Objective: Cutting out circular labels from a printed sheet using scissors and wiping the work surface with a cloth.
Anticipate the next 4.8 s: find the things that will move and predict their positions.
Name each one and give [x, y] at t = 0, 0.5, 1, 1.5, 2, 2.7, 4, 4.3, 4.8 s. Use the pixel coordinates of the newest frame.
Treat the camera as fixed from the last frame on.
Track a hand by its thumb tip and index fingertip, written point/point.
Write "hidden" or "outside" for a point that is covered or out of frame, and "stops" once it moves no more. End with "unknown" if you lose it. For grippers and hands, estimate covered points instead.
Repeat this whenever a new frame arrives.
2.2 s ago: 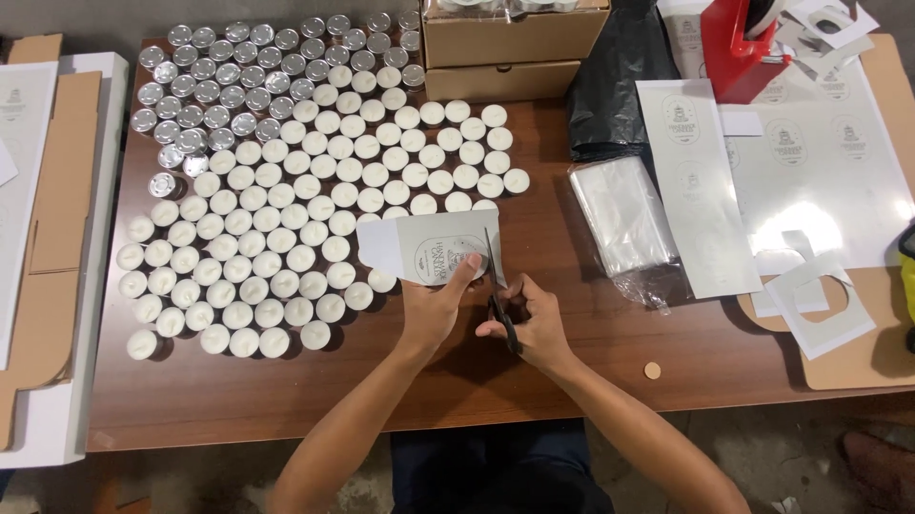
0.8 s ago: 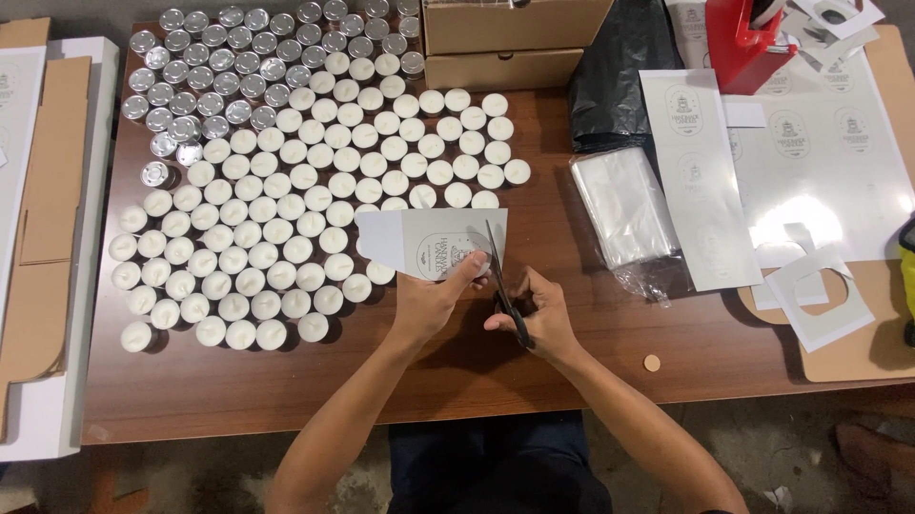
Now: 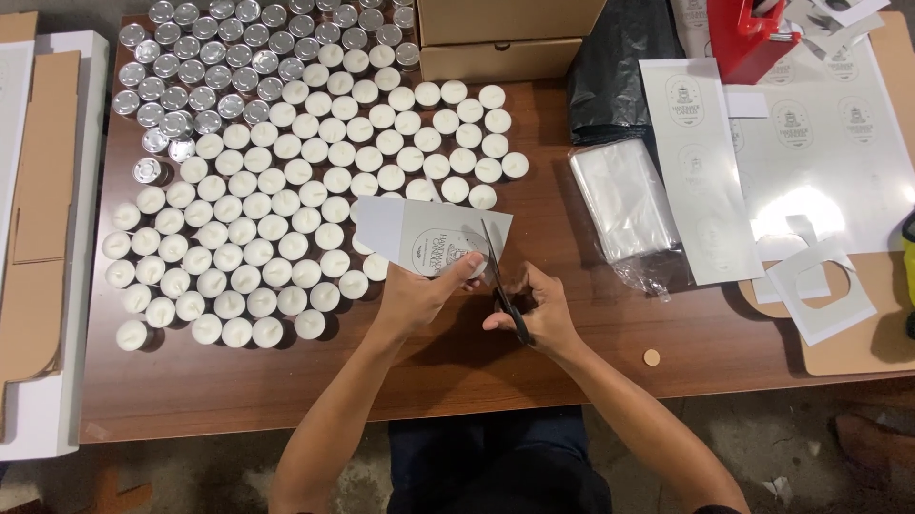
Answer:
printed label sheet piece: [436, 240] [438, 239] [437, 240] [439, 241] [446, 229] [452, 216] stops
left hand: [479, 258]/[474, 244] [480, 256]/[475, 247] [473, 267]/[471, 257] [472, 273]/[470, 261] [475, 265]/[474, 252] [480, 244]/[486, 247] [474, 256]/[472, 263] stops

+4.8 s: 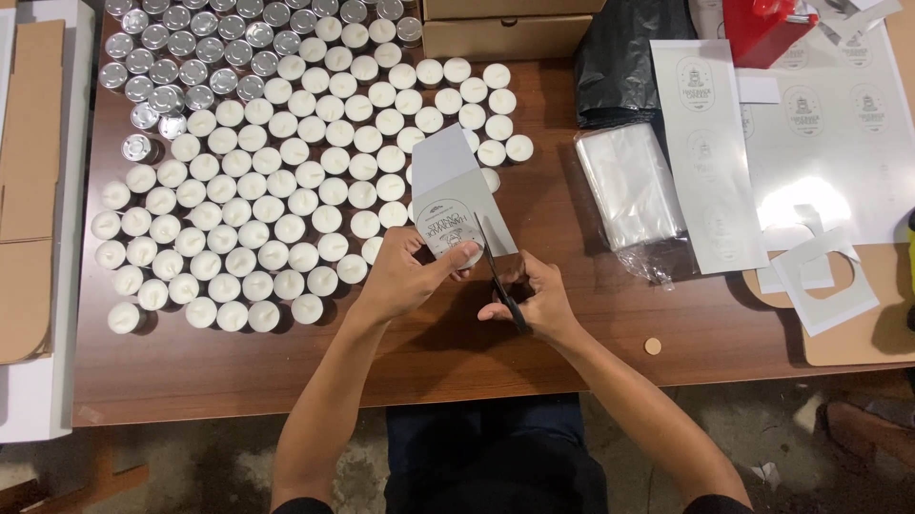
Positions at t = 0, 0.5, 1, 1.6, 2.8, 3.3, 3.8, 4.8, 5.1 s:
printed label sheet piece: [457, 204] [457, 201] [459, 204] [461, 206] [470, 215] [473, 217] [473, 217] [479, 228] [480, 227]
left hand: [475, 247]/[474, 255] [465, 219]/[476, 218] [467, 223]/[476, 241] [473, 226]/[480, 238] [483, 237]/[487, 254] [487, 239]/[493, 258] [476, 225]/[485, 235] [485, 231]/[487, 246] [488, 231]/[486, 251]
right hand: [482, 310]/[515, 289] [482, 306]/[507, 286] [479, 308]/[504, 287] [482, 303]/[506, 285] [474, 302]/[502, 278] [473, 302]/[498, 271] [481, 301]/[509, 283] stops

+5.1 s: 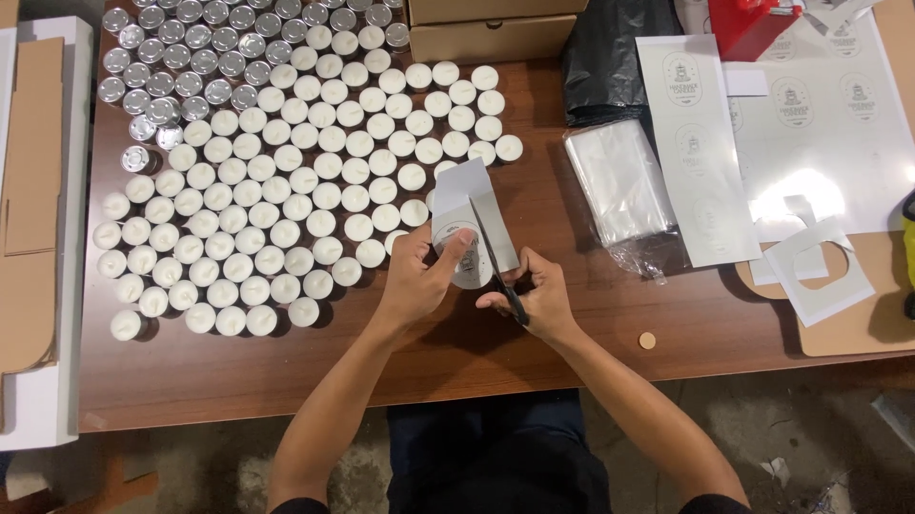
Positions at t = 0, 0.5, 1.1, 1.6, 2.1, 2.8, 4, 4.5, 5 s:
black-handled scissors: [495, 267] [508, 283] [502, 280] stops
printed label sheet piece: [467, 227] [415, 209] [461, 230] [461, 230] [464, 231] [464, 235] [466, 239] [464, 244] [462, 249]
left hand: [475, 230]/[474, 250] [430, 213]/[428, 239] [466, 239]/[466, 249] [466, 237]/[470, 245] [469, 233]/[473, 242] [462, 238]/[470, 244] [465, 242]/[472, 252] [467, 245]/[469, 258] [463, 250]/[467, 259]
right hand: [476, 301]/[507, 287] [505, 325]/[524, 296] [492, 318]/[513, 289] [492, 318]/[509, 288] [491, 318]/[510, 289] [488, 318]/[507, 291] [492, 315]/[515, 287] [493, 317]/[514, 285] [487, 327]/[507, 291]

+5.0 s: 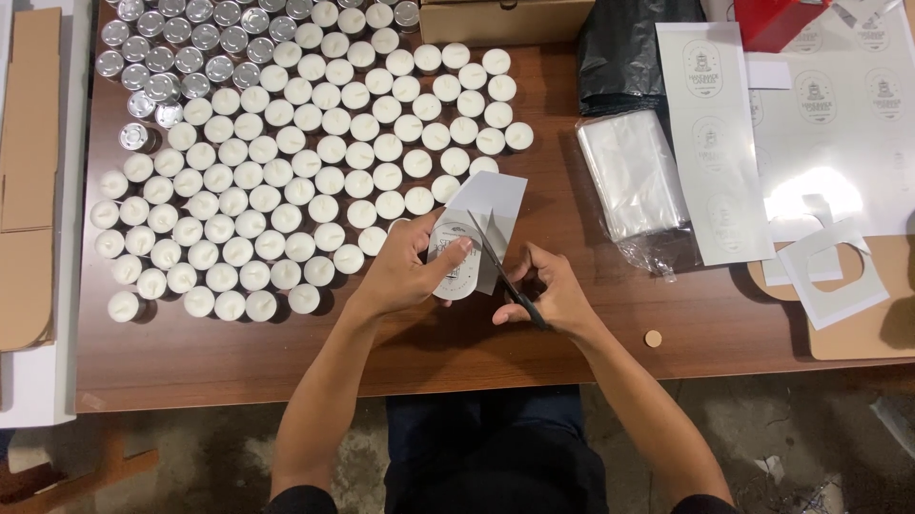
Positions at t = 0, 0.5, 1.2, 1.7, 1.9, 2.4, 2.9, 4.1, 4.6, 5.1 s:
left hand: [471, 240]/[475, 249] [473, 240]/[475, 251] [470, 244]/[476, 249] [466, 245]/[473, 252] [467, 244]/[472, 251] [469, 232]/[477, 241] [482, 219]/[482, 237] [481, 230]/[482, 243] stops
right hand: [492, 319]/[514, 283] [492, 319]/[510, 283] [491, 317]/[514, 282] [489, 310]/[515, 281] [489, 311]/[517, 283] [492, 305]/[518, 276] [484, 300]/[514, 273] [491, 303]/[519, 278] [481, 310]/[511, 277] [486, 310]/[514, 275]

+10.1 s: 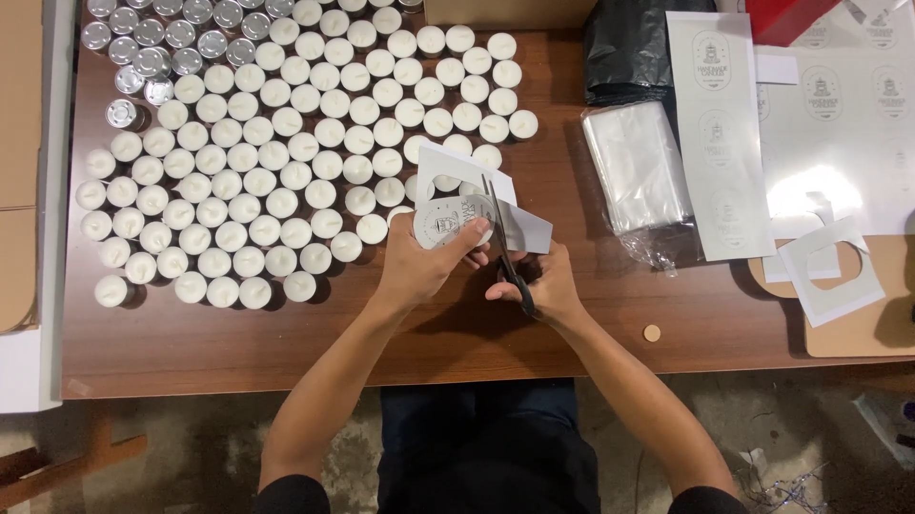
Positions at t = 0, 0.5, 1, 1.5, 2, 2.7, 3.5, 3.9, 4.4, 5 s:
black-handled scissors: [505, 254] [505, 255] [506, 258] [505, 260] [501, 254] [499, 267] [504, 262] [506, 264] [506, 271] [560, 239]
printed label sheet piece: [463, 213] [463, 213] [460, 217] [459, 219] [459, 211] [425, 200] [445, 213] [443, 213] [440, 217] [457, 219]
left hand: [486, 224]/[482, 236] [483, 226]/[481, 236] [483, 234]/[482, 241] [482, 244]/[477, 249] [483, 211]/[475, 217] [453, 209]/[444, 204] [481, 226]/[479, 225] [481, 224]/[477, 225] [471, 236]/[467, 232] [475, 239]/[474, 237]
right hand: [486, 290]/[510, 260] [489, 292]/[515, 262] [483, 299]/[505, 261] [495, 308]/[513, 270] [484, 295]/[511, 258] [492, 322]/[509, 280] [492, 311]/[545, 285] [493, 310]/[547, 288] [494, 313]/[549, 289] [524, 277]/[565, 257]

